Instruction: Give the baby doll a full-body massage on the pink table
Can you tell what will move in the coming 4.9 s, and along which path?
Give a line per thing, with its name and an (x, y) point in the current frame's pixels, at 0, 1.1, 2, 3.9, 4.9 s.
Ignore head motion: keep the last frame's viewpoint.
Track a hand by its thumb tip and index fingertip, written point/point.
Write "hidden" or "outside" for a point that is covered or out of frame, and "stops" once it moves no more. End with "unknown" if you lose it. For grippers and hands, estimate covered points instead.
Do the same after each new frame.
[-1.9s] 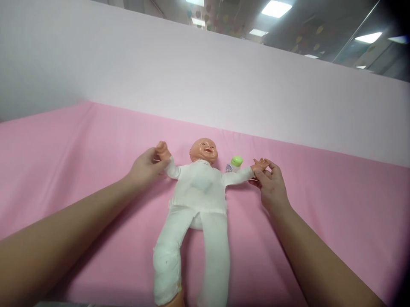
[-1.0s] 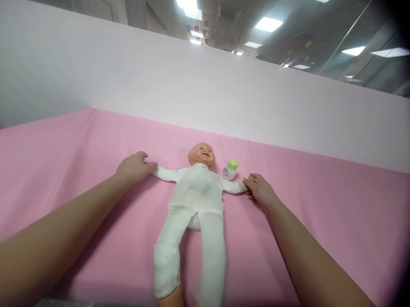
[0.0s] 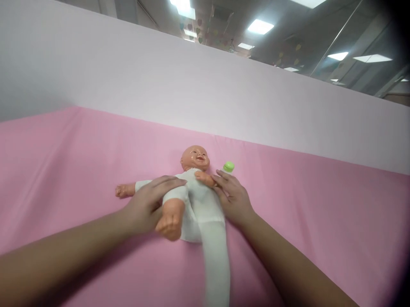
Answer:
left hand: (176, 205)/(187, 186) (176, 214)/(197, 202) (181, 273)/(213, 257) (180, 197)/(188, 186) (186, 249)/(209, 235)
right hand: (218, 187)/(213, 176) (237, 176)/(242, 170) unknown

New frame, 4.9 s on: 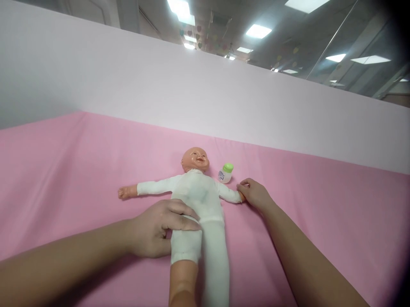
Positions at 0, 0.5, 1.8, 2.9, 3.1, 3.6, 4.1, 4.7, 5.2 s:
baby doll in white clothes: (198, 206) (198, 207) (199, 208) (196, 207) (198, 206) (197, 205) (197, 209) (185, 204) (183, 204)
right hand: (238, 183)/(242, 184) (216, 190)/(211, 178) (216, 194)/(209, 185) unknown

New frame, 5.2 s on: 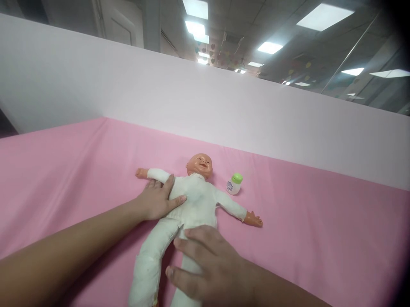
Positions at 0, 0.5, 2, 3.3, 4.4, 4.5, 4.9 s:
left hand: (184, 197)/(172, 175) (183, 199)/(190, 180) (189, 216)/(196, 177) (184, 189)/(193, 178) (165, 172)/(161, 163) (171, 174)/(166, 159) (181, 191)/(194, 179)
right hand: (189, 280)/(172, 274) (220, 209)/(218, 198) (211, 236)/(210, 215) (208, 238)/(203, 221) outside/(187, 303) (194, 296)/(193, 286) (219, 219)/(213, 204)

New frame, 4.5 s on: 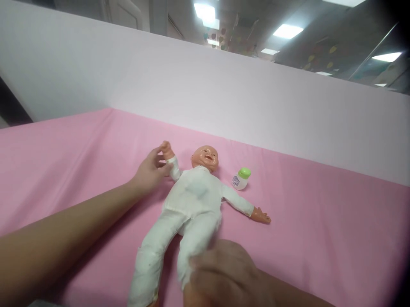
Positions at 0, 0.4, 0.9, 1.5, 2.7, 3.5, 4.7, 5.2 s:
left hand: (174, 165)/(169, 149) (184, 182)/(197, 171) (164, 162)/(159, 156) (179, 171)/(181, 152) (166, 162)/(162, 158) (185, 178)/(187, 164) (178, 166)/(177, 160) (191, 180)/(196, 168)
right hand: (194, 291)/(193, 281) (223, 214)/(218, 198) (194, 279)/(195, 277) (212, 272)/(214, 255) outside (217, 212)/(213, 198) (219, 237)/(218, 220) (213, 217)/(211, 198)

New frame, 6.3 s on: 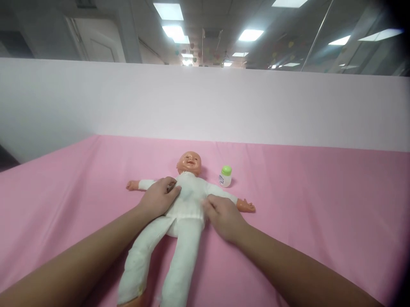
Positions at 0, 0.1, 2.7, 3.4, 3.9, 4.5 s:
baby doll in white clothes: (187, 206) (191, 207) (174, 209) (191, 203) stops
left hand: (180, 186)/(178, 185) (185, 187)/(183, 187) (174, 201)/(179, 184) (190, 220)/(184, 182) (175, 231)/(184, 181) (186, 220)/(184, 181)

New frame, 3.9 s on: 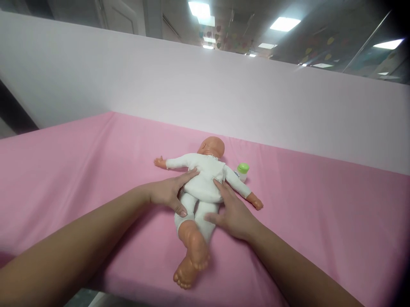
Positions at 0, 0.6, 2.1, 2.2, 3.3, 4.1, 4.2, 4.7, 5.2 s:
baby doll in white clothes: (202, 191) (203, 191) (200, 193) (200, 194) (200, 199) (200, 206) stops
left hand: (186, 216)/(197, 169) (197, 207)/(197, 169) (199, 199)/(199, 202) (198, 198)/(200, 199) (206, 200)/(201, 194) (202, 200)/(208, 183) (203, 201)/(208, 182) (204, 206)/(209, 174) (203, 202)/(204, 169)
right hand: (206, 215)/(215, 179) (206, 209)/(215, 179) (208, 211)/(204, 199) (206, 210)/(203, 195) (205, 213)/(205, 197) (206, 206)/(206, 181) stops

